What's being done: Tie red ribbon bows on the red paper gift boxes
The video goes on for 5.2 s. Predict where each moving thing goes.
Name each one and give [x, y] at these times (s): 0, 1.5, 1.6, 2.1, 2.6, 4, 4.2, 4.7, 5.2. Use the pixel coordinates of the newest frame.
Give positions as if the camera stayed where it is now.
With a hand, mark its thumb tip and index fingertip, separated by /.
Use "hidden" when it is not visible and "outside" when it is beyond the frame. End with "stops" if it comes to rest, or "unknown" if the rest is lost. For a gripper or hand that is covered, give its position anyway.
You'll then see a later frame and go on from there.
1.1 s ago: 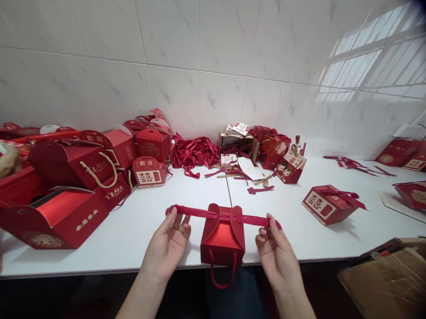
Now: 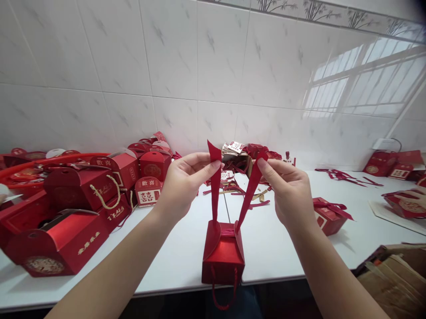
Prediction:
red satin ribbon: [226, 231] [224, 191] [226, 191] [223, 235] [225, 235] [228, 234] [229, 237] [227, 241] [227, 242]
left hand: [222, 164]/[220, 158] [222, 184]/[222, 170] [215, 188]/[214, 171] [168, 240]/[169, 237] [212, 232]/[204, 233] [221, 236]/[231, 240] [223, 236]/[228, 241] [221, 232]/[219, 243] [220, 230]/[212, 247]
right hand: [259, 163]/[256, 163] [246, 196]/[230, 189] [256, 195]/[244, 189] [290, 241]/[292, 233] [242, 229]/[241, 220] [234, 247]/[233, 245] [234, 248]/[233, 248] [246, 237]/[249, 242] [250, 242]/[253, 244]

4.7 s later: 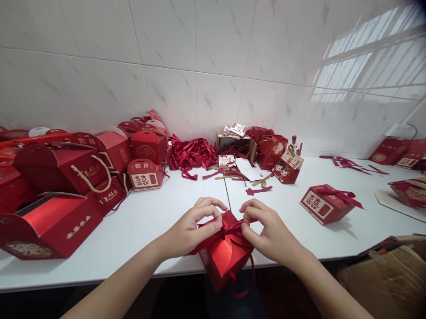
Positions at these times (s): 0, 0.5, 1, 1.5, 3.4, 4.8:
shiny red gift box with cord handle: [226, 251] [225, 252] [229, 247] [237, 249] [300, 190] [300, 190]
red satin ribbon: [227, 230] [226, 231] [228, 231] [234, 231] [304, 177] [304, 177]
red satin ribbon: hidden hidden hidden hidden [182, 167] [284, 282]
left hand: [220, 221]/[218, 233] [220, 219]/[210, 235] [216, 225]/[204, 227] [193, 216]/[192, 202] [176, 167]/[180, 171] unknown
right hand: [248, 226]/[251, 231] [252, 230]/[256, 233] [258, 237]/[265, 242] [250, 258]/[257, 213] unknown

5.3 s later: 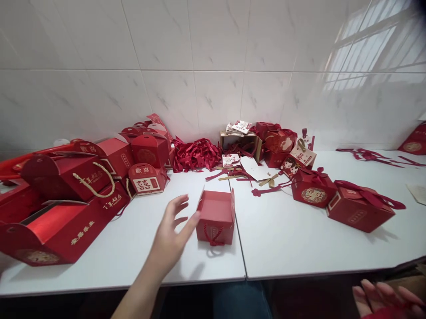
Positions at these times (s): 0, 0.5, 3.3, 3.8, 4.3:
matte pinkish-red gift box: [216, 217] [221, 240] [220, 254] [213, 257] [217, 267]
left hand: [194, 211]/[187, 198] [221, 221]/[220, 203] [210, 225]/[202, 208] [201, 223]/[196, 215] [201, 213]/[204, 222]

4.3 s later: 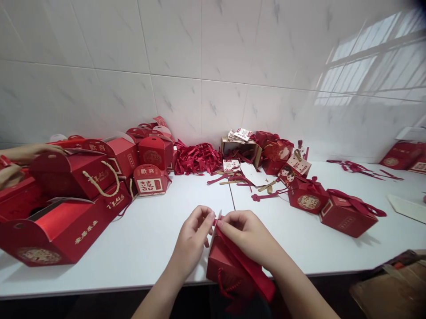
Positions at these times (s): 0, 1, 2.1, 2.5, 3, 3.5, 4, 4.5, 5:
matte pinkish-red gift box: [230, 264] [232, 249] [238, 250] [238, 250] [243, 253] [249, 260] [249, 264] [251, 270] [245, 267]
red satin ribbon: [243, 259] [241, 229] [237, 225] [237, 224] [242, 225] [246, 226] [246, 227] [248, 231] [253, 170]
left hand: [214, 213]/[215, 222] [217, 220]/[211, 236] [190, 249]/[188, 246] [191, 228]/[193, 216] [183, 191]/[184, 192] [220, 161]/[222, 159] [228, 162]/[226, 160] [221, 139]/[220, 151] [255, 170]/[247, 188]
right hand: [217, 221]/[221, 236] [256, 232]/[264, 253] [274, 241]/[273, 254] [285, 232]/[268, 234] [302, 200]/[298, 198] [293, 167]/[289, 160] [298, 162]/[294, 158] [304, 153]/[302, 148] [259, 176]/[252, 171]

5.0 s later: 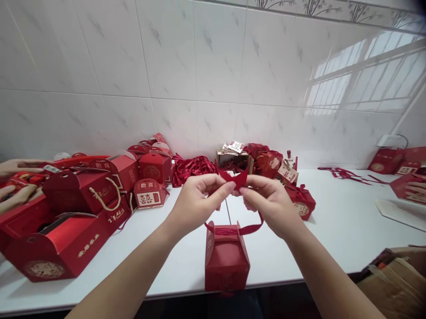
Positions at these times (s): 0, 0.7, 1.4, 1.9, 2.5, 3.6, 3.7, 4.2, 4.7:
red satin ribbon: [234, 183] [225, 207] [228, 235] [227, 235] [228, 243] [231, 238] [231, 240] [227, 240] [226, 244]
left hand: [235, 183]/[230, 197] [224, 194]/[229, 212] [150, 250]/[149, 252] [220, 239]/[213, 233] [206, 248]/[204, 258] [226, 238]/[233, 243] [221, 235]/[226, 240] [224, 227]/[219, 242] [216, 234]/[206, 240]
right hand: [239, 187]/[234, 183] [245, 205]/[232, 205] [292, 238]/[294, 241] [244, 233]/[241, 222] [257, 237]/[265, 252] [239, 247]/[238, 247] [241, 245]/[241, 246] [251, 238]/[253, 240] [258, 242]/[258, 239]

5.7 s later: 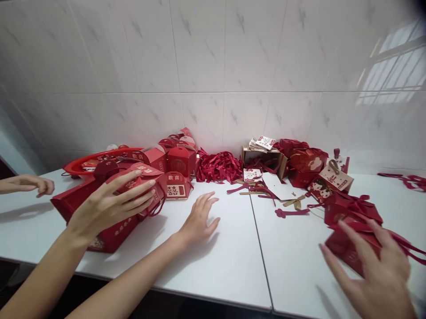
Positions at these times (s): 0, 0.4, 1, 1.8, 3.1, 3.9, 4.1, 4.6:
small red gift box with gold lettering: [180, 161] [180, 161] [202, 156] [265, 231] [265, 231] [265, 231] [265, 231] [267, 239]
left hand: [139, 204]/[148, 194] [195, 157]/[196, 156] [208, 160]/[190, 139] [237, 183]/[235, 178] unknown
right hand: [329, 244]/[340, 221] [278, 268]/[277, 249] [280, 264]/[277, 250] [284, 257]/[279, 249] [270, 313]/[256, 301] outside outside [377, 257]/[386, 286]

